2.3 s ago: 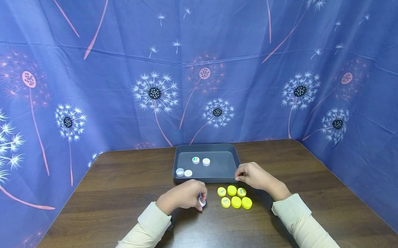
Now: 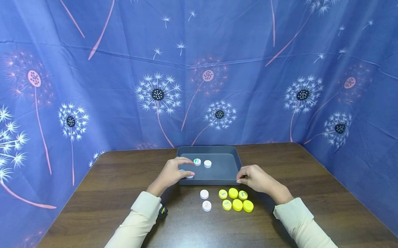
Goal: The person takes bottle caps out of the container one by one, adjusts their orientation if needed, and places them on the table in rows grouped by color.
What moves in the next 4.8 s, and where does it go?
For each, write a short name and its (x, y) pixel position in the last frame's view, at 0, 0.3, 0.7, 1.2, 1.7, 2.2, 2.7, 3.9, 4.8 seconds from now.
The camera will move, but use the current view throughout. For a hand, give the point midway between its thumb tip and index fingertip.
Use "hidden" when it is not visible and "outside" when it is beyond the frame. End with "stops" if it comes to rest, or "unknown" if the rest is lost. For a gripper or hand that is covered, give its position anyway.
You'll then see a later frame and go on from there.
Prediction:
white bottle cap: (190, 177) (190, 177) (190, 177) (189, 175) (189, 176) (189, 174) (190, 172) (191, 191) (190, 193)
left hand: (198, 171) (196, 169) (196, 172) (195, 177) (194, 178) (195, 177) (196, 175) (196, 195) (195, 198)

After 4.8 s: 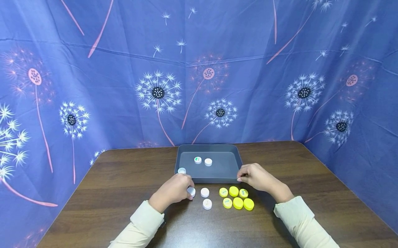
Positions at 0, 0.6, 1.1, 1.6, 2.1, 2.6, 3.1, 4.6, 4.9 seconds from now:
white bottle cap: (182, 171) (182, 171) (182, 171) (182, 171) (182, 171) (182, 172) (182, 172) (183, 178) (180, 182)
left hand: (196, 197) (196, 195) (193, 179) (188, 168) (188, 169) (187, 174) (187, 174) (188, 182) (184, 187)

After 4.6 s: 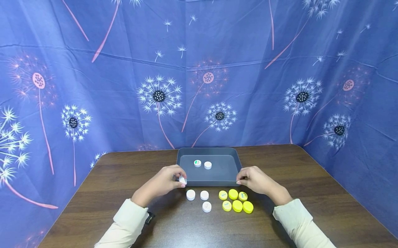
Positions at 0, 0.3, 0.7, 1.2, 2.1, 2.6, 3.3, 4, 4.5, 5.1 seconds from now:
white bottle cap: (183, 180) (181, 184) (182, 189) (180, 196) stops
left hand: (188, 184) (184, 189) (183, 196) (181, 201) (181, 197) (192, 170) (200, 156) (202, 162) (202, 166) (202, 168)

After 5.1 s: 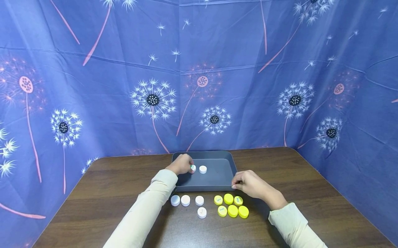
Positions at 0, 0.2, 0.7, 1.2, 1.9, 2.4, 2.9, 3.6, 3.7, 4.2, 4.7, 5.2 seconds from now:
white bottle cap with green logo: (193, 168) (193, 166) (191, 165) (189, 180) (187, 207) (186, 213) stops
left hand: (197, 172) (198, 168) (197, 168) (195, 183) (191, 212) (189, 221) (188, 219) (188, 218) (187, 217) (191, 192) (195, 172) (201, 160)

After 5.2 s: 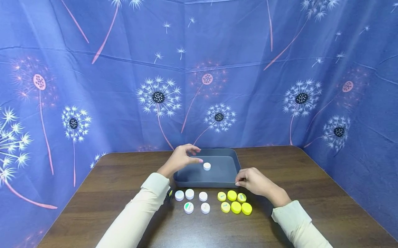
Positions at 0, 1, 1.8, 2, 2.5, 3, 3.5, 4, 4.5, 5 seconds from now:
white bottle cap: (207, 166) (207, 166) (207, 165) (207, 165) (206, 162) (197, 155) (192, 161) (182, 182) (177, 198) (178, 205)
left hand: (205, 157) (209, 162) (211, 166) (211, 167) (210, 164) (201, 158) (196, 164) (186, 186) (180, 203) (180, 210)

